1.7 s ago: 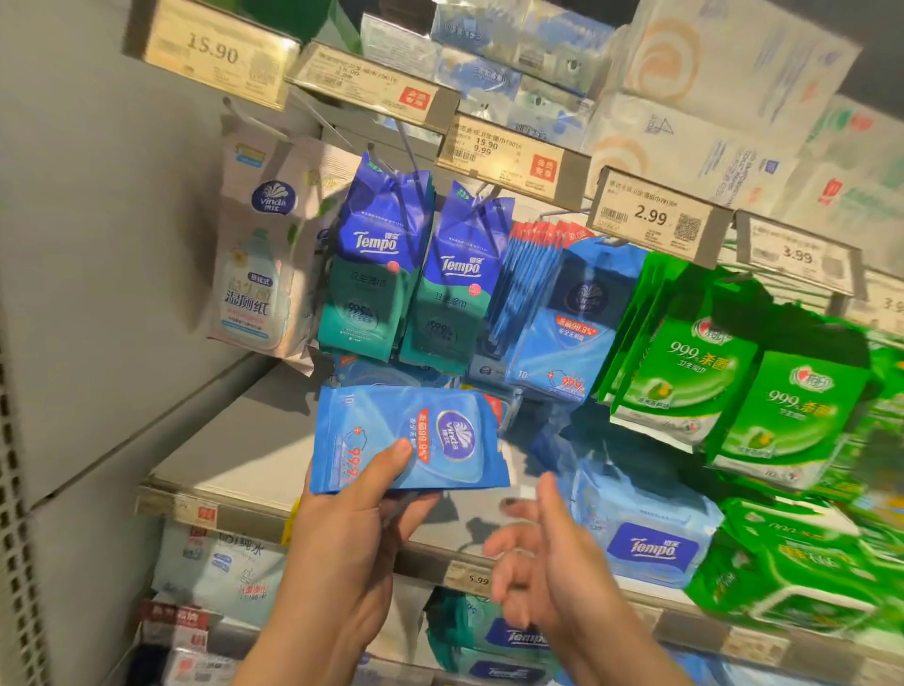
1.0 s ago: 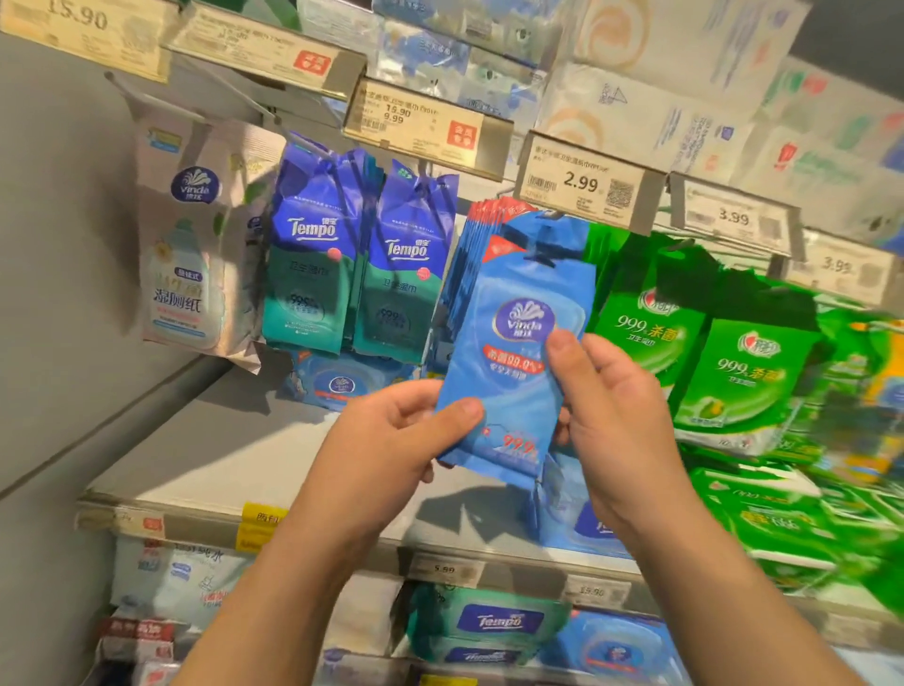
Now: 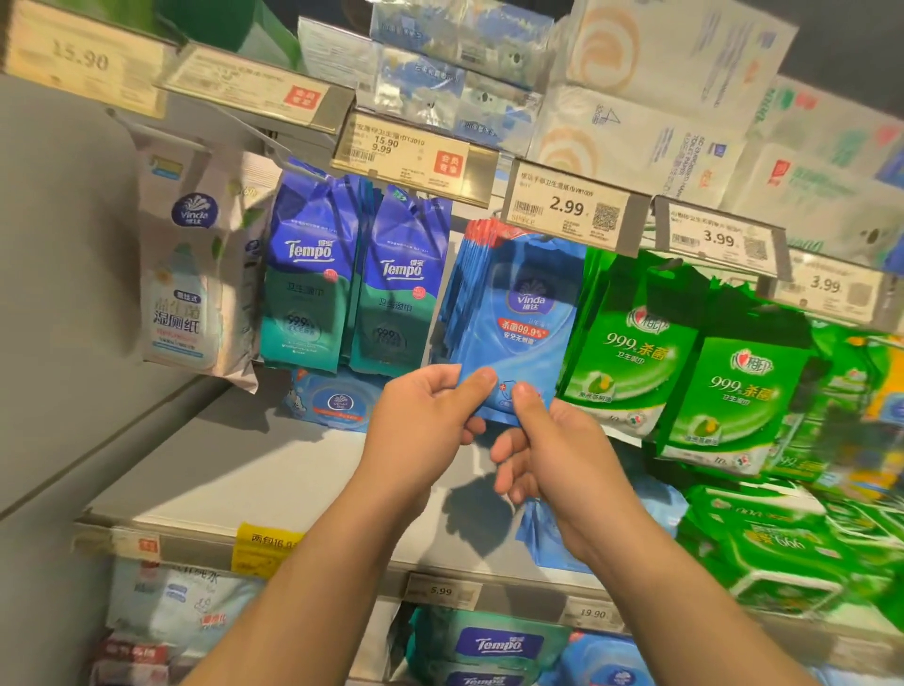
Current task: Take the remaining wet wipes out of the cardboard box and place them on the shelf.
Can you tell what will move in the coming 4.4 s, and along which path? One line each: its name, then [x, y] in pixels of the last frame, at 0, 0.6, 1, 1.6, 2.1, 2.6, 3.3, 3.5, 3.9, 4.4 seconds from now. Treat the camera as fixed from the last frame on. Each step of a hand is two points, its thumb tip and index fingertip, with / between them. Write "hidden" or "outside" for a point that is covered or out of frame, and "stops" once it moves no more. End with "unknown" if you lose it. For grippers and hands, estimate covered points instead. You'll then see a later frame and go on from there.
left hand: [489, 371]/[494, 388] [421, 496]/[420, 492] outside/[357, 648] unknown
right hand: [518, 386]/[498, 416] [488, 501]/[470, 535] outside/[445, 654] outside unknown

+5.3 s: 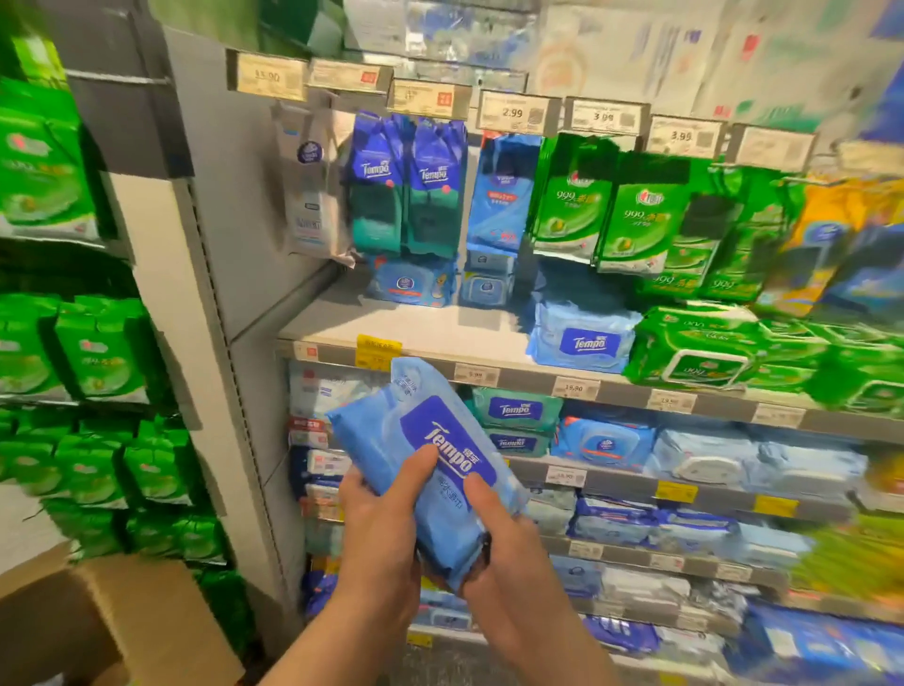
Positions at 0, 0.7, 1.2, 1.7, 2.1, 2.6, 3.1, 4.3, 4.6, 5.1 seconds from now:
light blue Tempo wipes pack: [428, 464] [538, 334] [565, 299] [578, 303] [586, 307] stops
left hand: [438, 454]/[409, 441] [494, 320]/[497, 320] [536, 270]/[537, 283] [557, 299]/[550, 295] [566, 303]/[549, 298] [534, 334]/[496, 318] [320, 463]/[270, 457] outside outside outside
right hand: [457, 481]/[446, 468] [567, 321]/[573, 334] [586, 300]/[597, 300] [598, 302]/[602, 287] [626, 298]/[631, 285] [579, 338]/[597, 318] [365, 442]/[365, 410] outside outside outside

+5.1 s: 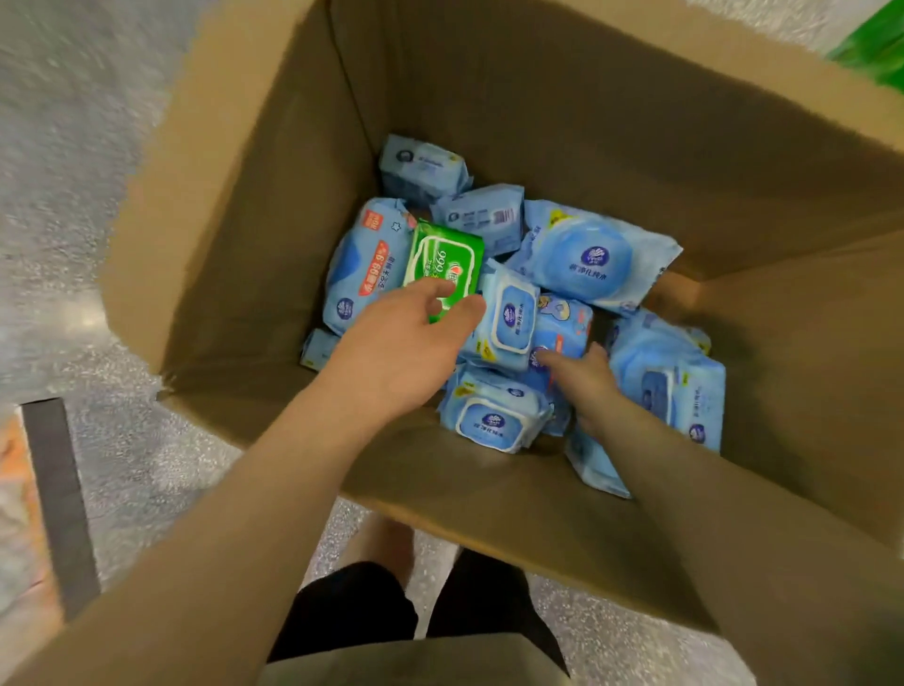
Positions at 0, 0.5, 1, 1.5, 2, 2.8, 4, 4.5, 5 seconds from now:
blue Vinda wipes pack with cartoons: [555, 354] [549, 357] [651, 384] hidden hidden hidden hidden hidden hidden
left hand: [481, 292]/[459, 279] [481, 294]/[465, 280] [555, 333]/[533, 315] unknown
right hand: [534, 353]/[567, 347] [528, 341]/[549, 343] [661, 353]/[673, 351] unknown

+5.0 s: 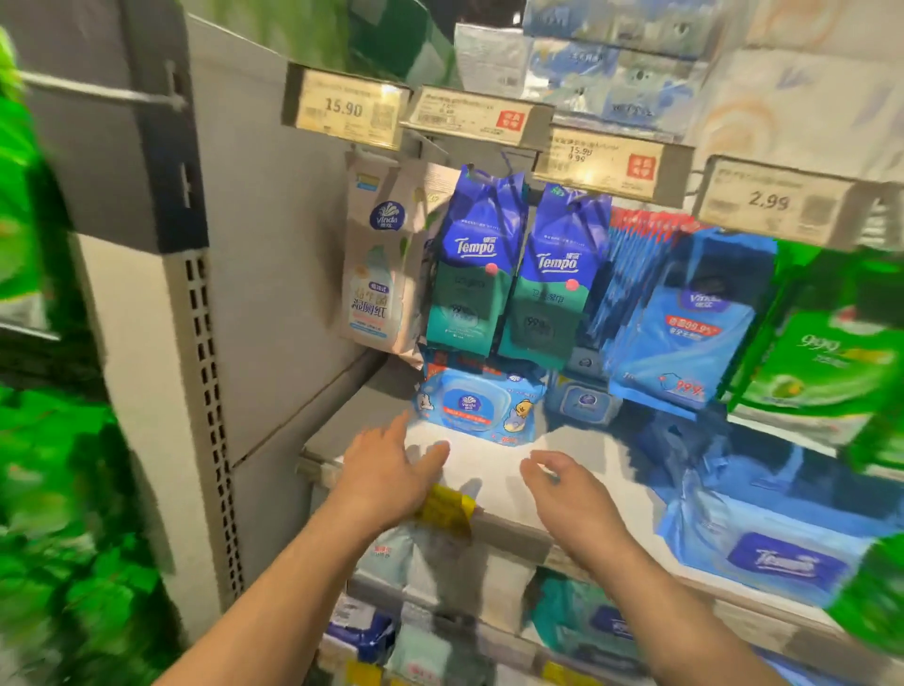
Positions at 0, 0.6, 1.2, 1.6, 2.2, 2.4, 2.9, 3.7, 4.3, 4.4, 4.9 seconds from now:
left hand: [441, 443]/[404, 422] outside unknown
right hand: [525, 461]/[529, 457] outside outside outside outside outside outside outside unknown

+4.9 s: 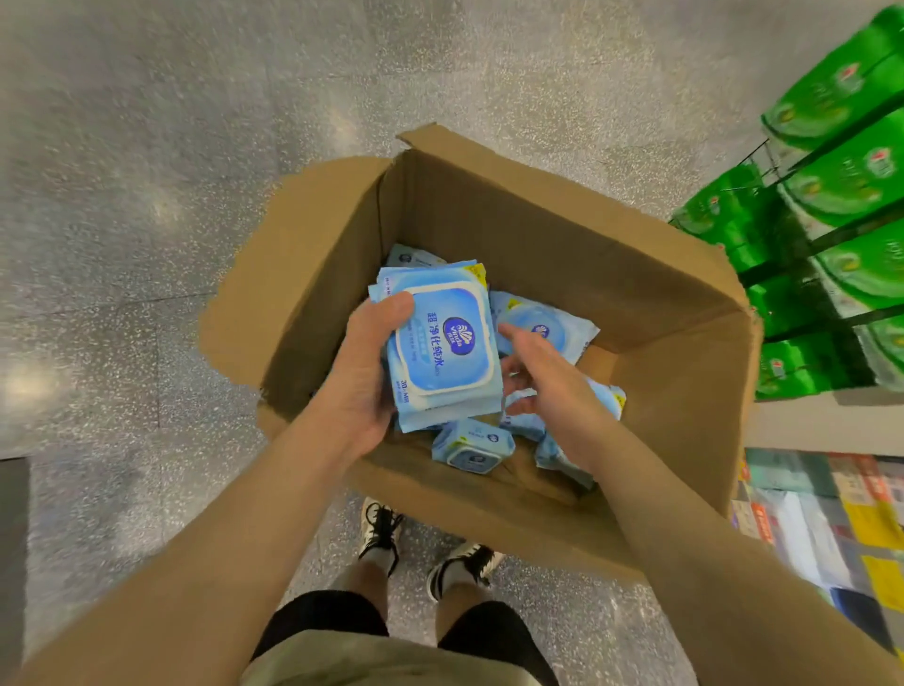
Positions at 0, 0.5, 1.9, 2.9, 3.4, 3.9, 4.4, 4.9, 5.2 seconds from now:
small light blue Vinda wipes pack: [424, 347] hidden outside outside outside outside hidden outside outside
small light blue Vinda wipes pack: [442, 344] [379, 341] hidden hidden hidden hidden hidden hidden outside
small light blue Vinda wipes pack: [473, 447] [466, 442] hidden outside outside outside hidden hidden hidden
left hand: [420, 300]/[443, 300] [349, 308]/[395, 317] unknown
right hand: [503, 337]/[486, 340] [468, 460]/[480, 426] unknown

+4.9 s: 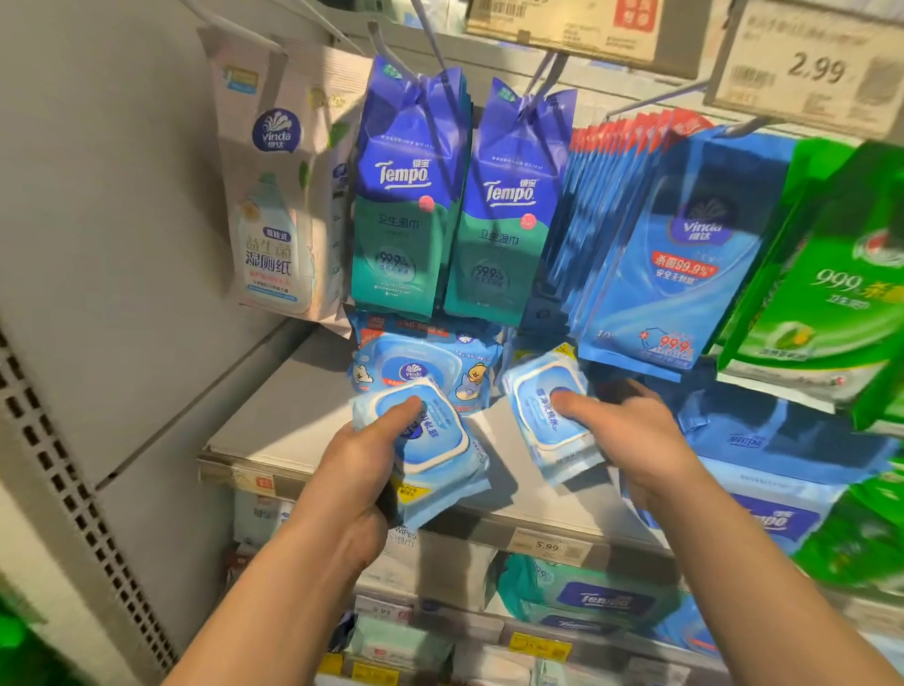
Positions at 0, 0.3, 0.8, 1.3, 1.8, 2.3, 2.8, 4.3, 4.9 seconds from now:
small light blue Vinda wipes pack: [424, 450] [427, 447] [432, 436] [497, 417] [529, 426] [541, 423] [551, 421] [542, 486] [542, 486]
small light blue Vinda wipes pack: [554, 413] [543, 404] [530, 390] [555, 389] [555, 389] [555, 389] [555, 389] [555, 389] hidden
left hand: [428, 406]/[432, 409] [431, 401]/[437, 405] [431, 386]/[439, 392] [492, 385]/[480, 378] [537, 419]/[512, 376] [548, 448]/[509, 394] [541, 408]/[523, 393] outside/[468, 613] unknown
right hand: [550, 397]/[566, 391] [550, 407]/[546, 372] [546, 395]/[528, 384] [538, 432]/[515, 426] [546, 458]/[556, 433] [563, 423]/[564, 394] [562, 430]/[569, 391] outside/[558, 619] unknown

